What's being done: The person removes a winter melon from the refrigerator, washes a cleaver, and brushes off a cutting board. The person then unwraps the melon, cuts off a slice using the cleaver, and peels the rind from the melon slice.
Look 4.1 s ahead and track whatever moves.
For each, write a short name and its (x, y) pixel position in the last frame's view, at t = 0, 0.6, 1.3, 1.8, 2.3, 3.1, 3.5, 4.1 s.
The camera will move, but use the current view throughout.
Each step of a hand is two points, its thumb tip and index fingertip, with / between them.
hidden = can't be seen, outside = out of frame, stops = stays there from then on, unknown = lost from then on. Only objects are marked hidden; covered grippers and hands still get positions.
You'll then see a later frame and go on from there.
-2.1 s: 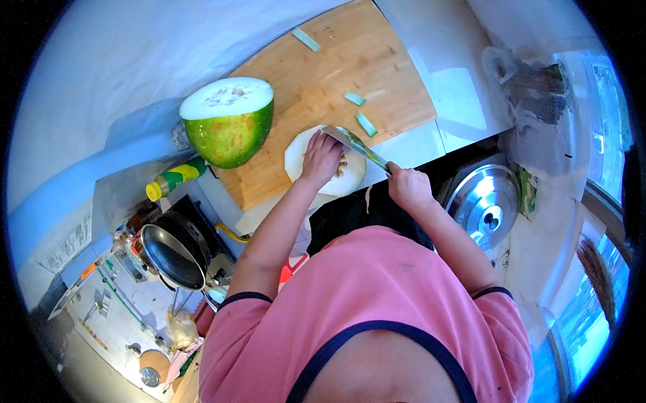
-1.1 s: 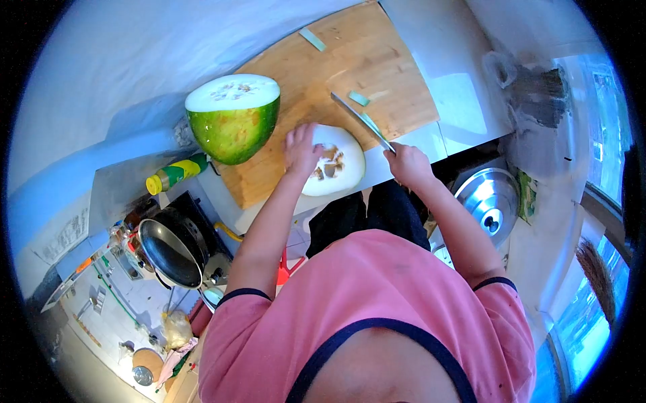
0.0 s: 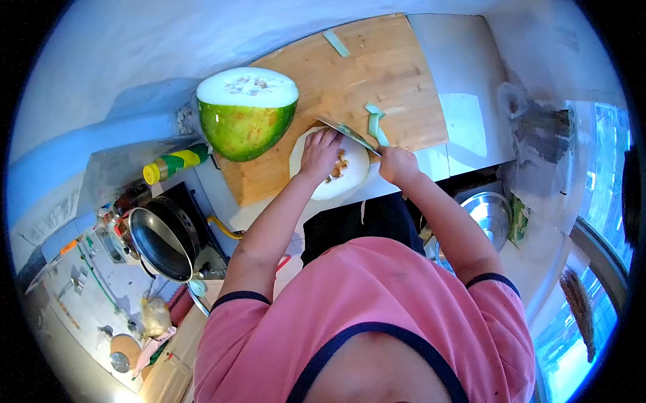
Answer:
cleaver with wooden handle: (353, 137) (363, 149) (356, 138) (368, 152) (367, 150) (376, 143) (362, 159) (354, 145)
left hand: (338, 153)/(343, 135) (336, 155)/(339, 140) (340, 155)/(344, 136) (336, 156)/(334, 137) (344, 159)/(346, 144) (326, 155)/(328, 132) (340, 164)/(343, 149) (336, 163)/(340, 140)
right hand: (383, 161)/(382, 156) (393, 178)/(394, 172) (383, 165)/(384, 161) (391, 177)/(393, 173) (393, 175)/(396, 173) (389, 176)/(391, 171) (386, 187)/(387, 182) (377, 170)/(382, 169)

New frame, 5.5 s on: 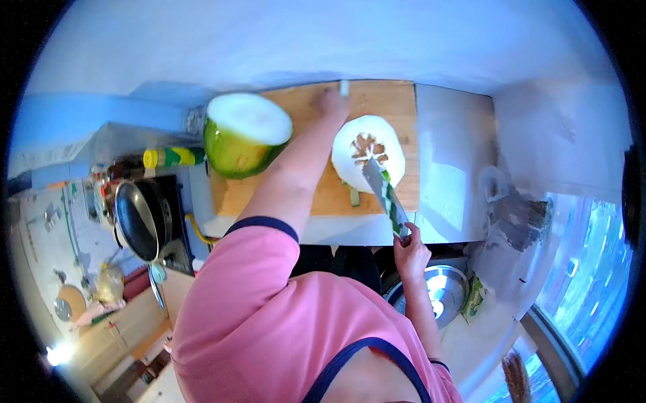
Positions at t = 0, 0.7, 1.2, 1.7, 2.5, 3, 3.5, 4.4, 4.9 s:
cleaver with wooden handle: (387, 196) (348, 208) (322, 213) (318, 216) (313, 206) (310, 208) (307, 214) stops
bunch of dark green rind pieces: (390, 199) (342, 200) (318, 206) (315, 209) (316, 210) (314, 211) (310, 216) stops
left hand: (345, 95)/(337, 98) (262, 204)/(244, 193) (274, 202)/(256, 182) (265, 196)/(243, 176) (261, 192)/(239, 173) (250, 196)/(226, 182) (253, 206)/(234, 193) (256, 207)/(245, 191) (239, 218)/(232, 199)
right hand: (397, 238)/(407, 225) (363, 241)/(369, 231) (338, 245)/(343, 236) (332, 247)/(338, 238) (324, 243)/(335, 229) (323, 243)/(333, 230) (319, 247)/(329, 234) stops

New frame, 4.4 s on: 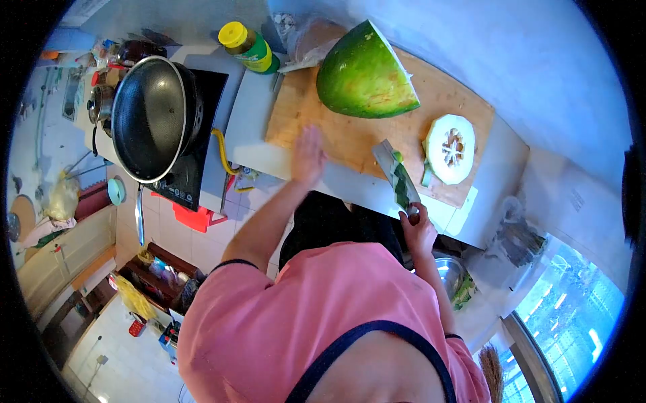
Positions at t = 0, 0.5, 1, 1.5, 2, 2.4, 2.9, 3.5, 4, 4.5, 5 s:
cleaver with wooden handle: (399, 178) (397, 178) (393, 174) (392, 173) (396, 176) (394, 179) (354, 155) (391, 193) (453, 131) (448, 128) (448, 128)
long pale rind strip: hidden hidden hidden (441, 399) outside (330, 177) hidden hidden (332, 179) (289, 216) (245, 217)
bunch of dark green rind pieces: (402, 183) (398, 180) (392, 173) (396, 176) (399, 180) (393, 182) (341, 139) (335, 127) (332, 134) (323, 121) hidden
left hand: (329, 151)/(324, 128) (300, 156)/(305, 132) (289, 152)/(298, 137) (351, 374)/(417, 338) (388, 383)/(492, 343) (350, 178)/(349, 155) (358, 163)/(360, 146) (343, 144)/(346, 124) (335, 154)/(337, 154) (282, 194)/(287, 194) (244, 198)/(251, 197)
right hand: (402, 215)/(414, 206) (401, 215)/(413, 206) (396, 209)/(408, 200) (395, 210)/(407, 202) (399, 215)/(412, 205) (399, 215)/(412, 205) (356, 190)/(369, 175) (398, 225)/(411, 211) (445, 166)/(455, 156) (312, 137)/(325, 112) (318, 131)/(329, 114)

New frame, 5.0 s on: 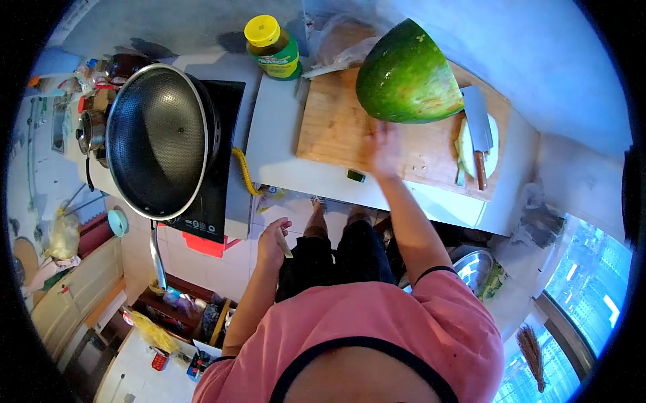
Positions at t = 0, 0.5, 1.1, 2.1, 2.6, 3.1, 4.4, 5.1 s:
small dark green rind piece: (355, 175) (359, 177) (322, 180) (302, 166) stops
left hand: (279, 222)/(286, 220) (355, 187)/(354, 173) (325, 186)/(314, 181) (306, 171)/(296, 169) stops
right hand: (355, 140)/(365, 121) (368, 141)/(372, 119) (337, 138)/(341, 118) (331, 134)/(340, 114) (320, 115)/(322, 94) (361, 135)/(367, 114) (361, 143)/(372, 120) (345, 127)/(344, 108)

